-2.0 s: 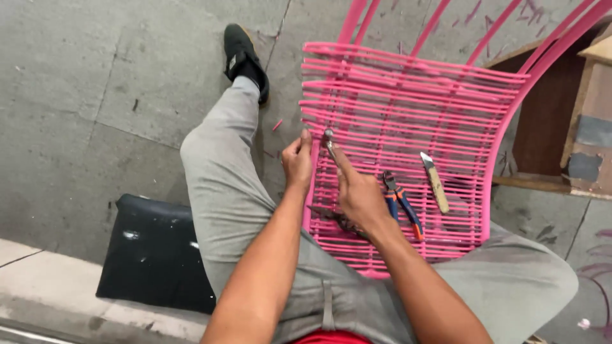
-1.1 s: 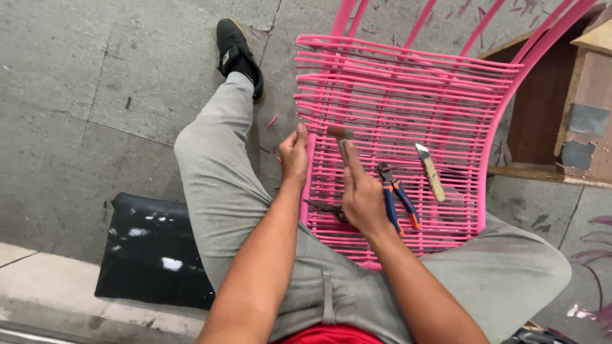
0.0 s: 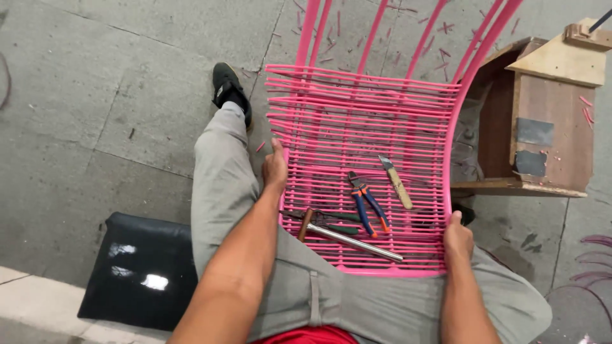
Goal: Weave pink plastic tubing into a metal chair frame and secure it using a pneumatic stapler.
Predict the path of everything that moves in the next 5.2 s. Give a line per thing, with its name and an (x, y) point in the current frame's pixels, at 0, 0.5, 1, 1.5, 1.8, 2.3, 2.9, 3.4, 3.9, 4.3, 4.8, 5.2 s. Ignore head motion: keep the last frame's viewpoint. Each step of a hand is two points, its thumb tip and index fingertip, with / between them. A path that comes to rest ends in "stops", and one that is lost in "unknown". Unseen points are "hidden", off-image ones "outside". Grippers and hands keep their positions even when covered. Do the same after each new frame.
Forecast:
pink woven chair: (365, 161) (378, 164) (385, 154) (398, 152) (398, 152) (382, 162) (378, 157) (377, 155) stops
knife with tan handle: (397, 183) (397, 183) (397, 183) (420, 175) (425, 186) (328, 186) (313, 165) (319, 155) (332, 171) (308, 171) stops
left hand: (276, 140)/(285, 157) (293, 145)/(301, 161) outside/(384, 339) unknown
right hand: (456, 212)/(455, 230) (472, 225)/(472, 246) (474, 197)/(478, 195) (421, 179)/(434, 174) (424, 186)/(431, 187) (327, 187)/(327, 189) (308, 160)/(313, 168) (314, 158)/(319, 150) (317, 163)/(319, 158) (305, 161)/(307, 150) (300, 156)/(305, 144) (298, 159)/(302, 153)

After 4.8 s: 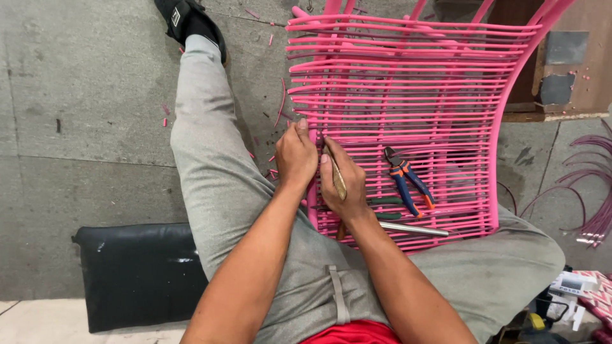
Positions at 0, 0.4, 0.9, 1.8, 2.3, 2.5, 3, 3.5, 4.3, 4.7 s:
right hand: (326, 156)/(329, 139) (326, 164)/(330, 154) (326, 162)/(328, 141) (324, 160)/(326, 140) (324, 160)/(326, 140) (324, 160)/(326, 141) (324, 160)/(327, 139) (327, 159)/(330, 138) (324, 157)/(324, 136) (323, 152)/(321, 133)

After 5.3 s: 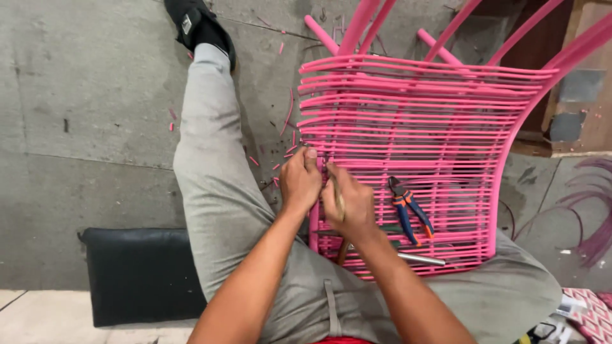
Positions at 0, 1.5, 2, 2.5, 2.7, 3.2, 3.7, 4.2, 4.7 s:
pink woven chair: (411, 158) (422, 160) (423, 163) (414, 166) (412, 167) (415, 163) (423, 156) stops
knife with tan handle: (337, 194) (420, 233) (392, 235) (362, 191) (367, 179) (372, 180) (359, 205) stops
left hand: (311, 148)/(310, 156) (318, 151)/(316, 139) (325, 141)/(318, 144) (318, 143)/(312, 146) (317, 132)/(309, 128) (317, 123)/(313, 126) (323, 144)/(317, 144) stops
right hand: (331, 181)/(332, 161) (414, 212)/(406, 195) (378, 216)/(380, 197) (351, 177)/(350, 160) (355, 165)/(352, 147) (361, 164)/(362, 144) (346, 188)/(348, 169) stops

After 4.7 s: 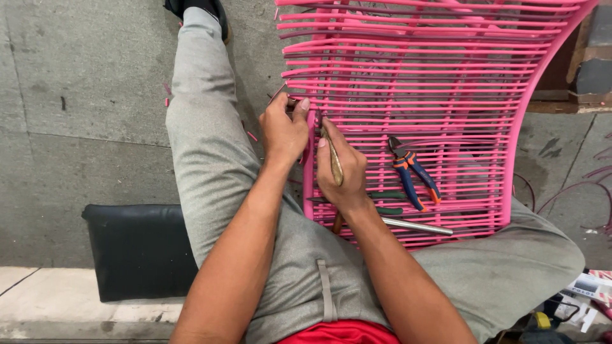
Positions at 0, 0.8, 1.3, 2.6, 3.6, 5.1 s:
pink woven chair: (412, 112) (412, 120) (414, 125) (416, 119) (418, 118) (424, 128)
small metal-handled hammer: (390, 222) (390, 222) (377, 196) (356, 155) (359, 156) (380, 222)
knife with tan handle: (332, 154) (433, 141) (448, 152) stops
left hand: (306, 99)/(300, 102) (306, 105)/(305, 93) (309, 123)/(305, 112) (314, 124)/(311, 115) (315, 122)/(309, 113) (301, 91)/(296, 94)
right hand: (324, 139)/(326, 119) (409, 169)/(425, 160) (364, 192)/(363, 175) (341, 139)/(337, 109) (346, 139)/(342, 109) (352, 211)/(357, 197)

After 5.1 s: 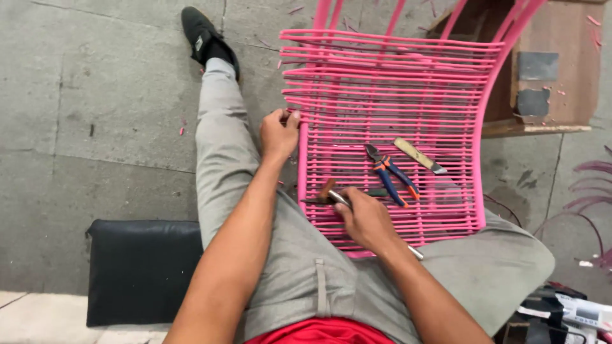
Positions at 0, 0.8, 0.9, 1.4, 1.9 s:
small metal-handled hammer: (365, 217) (353, 190) (356, 202) (357, 203) (348, 193)
left hand: (297, 113)/(293, 117) (299, 119)/(295, 120) (298, 113)/(293, 116) (299, 121)/(295, 122) (298, 126)/(293, 128)
right hand: (339, 204)/(344, 194) (339, 183)/(337, 160) (336, 195)/(334, 175) (335, 195)/(334, 181) (334, 179)/(332, 169)

